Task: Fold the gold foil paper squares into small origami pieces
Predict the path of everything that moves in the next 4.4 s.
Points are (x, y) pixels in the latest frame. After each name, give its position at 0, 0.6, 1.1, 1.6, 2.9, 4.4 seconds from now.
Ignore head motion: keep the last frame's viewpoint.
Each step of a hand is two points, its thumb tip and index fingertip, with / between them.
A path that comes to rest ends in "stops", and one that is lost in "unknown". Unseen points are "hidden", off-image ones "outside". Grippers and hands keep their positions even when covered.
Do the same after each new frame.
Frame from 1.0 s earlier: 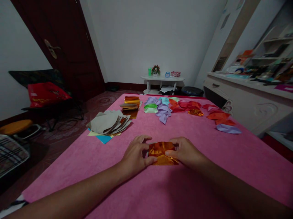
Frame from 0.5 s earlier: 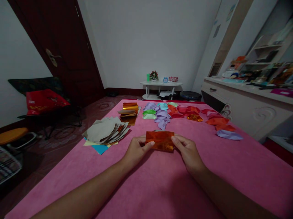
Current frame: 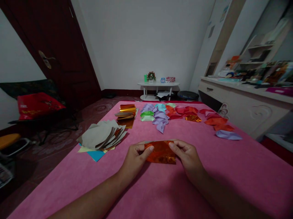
left hand: (155, 147)/(156, 155) (153, 143)/(158, 151) (152, 142)/(155, 154) (151, 143)/(152, 153) (150, 145)/(153, 145) (147, 143)/(148, 147)
right hand: (170, 144)/(169, 150) (171, 143)/(168, 151) (170, 142)/(169, 152) (168, 140)/(161, 144) (167, 146)/(167, 147) (171, 143)/(172, 145)

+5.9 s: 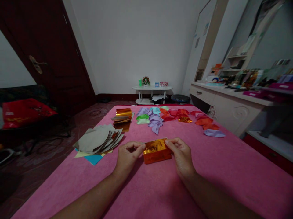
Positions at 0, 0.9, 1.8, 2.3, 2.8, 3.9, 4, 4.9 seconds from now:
gold foil paper square: (157, 151) (154, 159) (156, 159) (155, 159) (158, 156) (155, 157) (152, 155) (149, 158)
left hand: (146, 146)/(144, 151) (142, 155)/(146, 153) (154, 160)/(151, 155) (153, 169)/(151, 155) unknown
right hand: (166, 141)/(168, 144) (164, 150)/(164, 151) (164, 150)/(163, 151) (164, 149)/(164, 149) (135, 162)/(145, 141) (149, 182)/(142, 159) (154, 183)/(150, 159) (160, 163)/(150, 160)

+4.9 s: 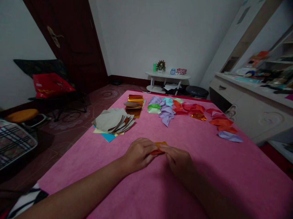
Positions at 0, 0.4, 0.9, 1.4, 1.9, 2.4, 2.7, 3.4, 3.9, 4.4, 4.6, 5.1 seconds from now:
gold foil paper square: (158, 148) (157, 152) (163, 142) (161, 151) (161, 144) (161, 147) (161, 147) (160, 142) (158, 147) stops
left hand: (156, 154)/(161, 150) (155, 141)/(151, 148) (153, 140)/(152, 136) (158, 146)/(156, 151) (154, 143)/(152, 137) (154, 146)/(154, 139) (153, 145)/(154, 140) (153, 151)/(155, 150) (151, 159)/(155, 158) (153, 158)/(151, 161) (151, 149)/(146, 158) (148, 152)/(144, 154)
right hand: (168, 154)/(158, 149) (164, 151)/(164, 154) (170, 145)/(171, 148) (170, 145)/(171, 144) (172, 145)/(173, 141) (174, 146)/(172, 143) (171, 148)/(171, 147) (172, 150)/(166, 141) (172, 157)/(164, 155) (169, 155)/(168, 161) (169, 152)/(170, 160) (168, 151)/(172, 156)

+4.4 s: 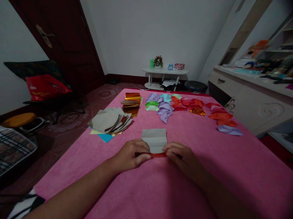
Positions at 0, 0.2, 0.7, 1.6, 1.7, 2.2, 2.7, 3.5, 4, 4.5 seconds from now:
gold foil paper square: (155, 143) (154, 144) (154, 144) (153, 143) (153, 143) (153, 143) (153, 139) (159, 148) (158, 151) (161, 150)
left hand: (151, 156)/(150, 160) (149, 147)/(145, 157) (147, 150)/(142, 153) (145, 170)/(157, 157) (143, 169)/(153, 156) (148, 162)/(150, 160) (156, 153)/(155, 152) (148, 144)/(150, 140) (147, 143)/(154, 137) (150, 152)/(153, 150)
right hand: (168, 153)/(167, 159) (168, 149)/(169, 157) (167, 148)/(171, 154) (159, 172)/(154, 152) (164, 170)/(160, 152) (162, 158)/(154, 151) (164, 150)/(157, 147) (159, 167)/(156, 172) (168, 144)/(167, 135) (170, 144)/(166, 143)

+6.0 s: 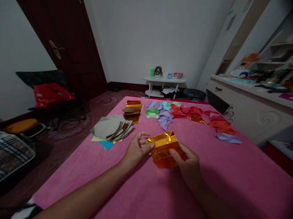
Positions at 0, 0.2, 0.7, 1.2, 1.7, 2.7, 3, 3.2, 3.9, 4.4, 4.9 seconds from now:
gold foil paper square: (165, 149) (165, 150) (164, 150) (161, 154) (162, 153) (161, 150) (163, 153) (162, 157) (162, 161) (167, 144) (159, 154)
left hand: (155, 145)/(149, 137) (156, 144)/(151, 135) (157, 146)/(158, 141) (160, 156)/(160, 142) (159, 152)/(159, 147) (156, 151)/(156, 145) (156, 150)/(158, 149) (157, 151)/(159, 152) (155, 149)/(156, 155) (157, 145)/(156, 154) (158, 149)/(155, 156)
right hand: (172, 149)/(171, 145) (174, 146)/(178, 136) (173, 149)/(169, 146) (167, 156)/(166, 144) (168, 152)/(166, 146) (172, 149)/(174, 143) (172, 150)/(171, 146) (170, 151)/(169, 152) (169, 153)/(169, 157) (176, 151)/(178, 159) (164, 161)/(159, 156)

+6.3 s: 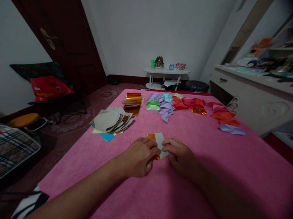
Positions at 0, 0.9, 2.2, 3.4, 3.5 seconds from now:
left hand: (151, 160)/(158, 156) (156, 156)/(160, 156) (157, 150)/(157, 151) stops
right hand: (172, 154)/(162, 153) (162, 161)/(163, 160) (164, 158)/(166, 159) (165, 157)/(163, 159) (165, 159)/(166, 162)

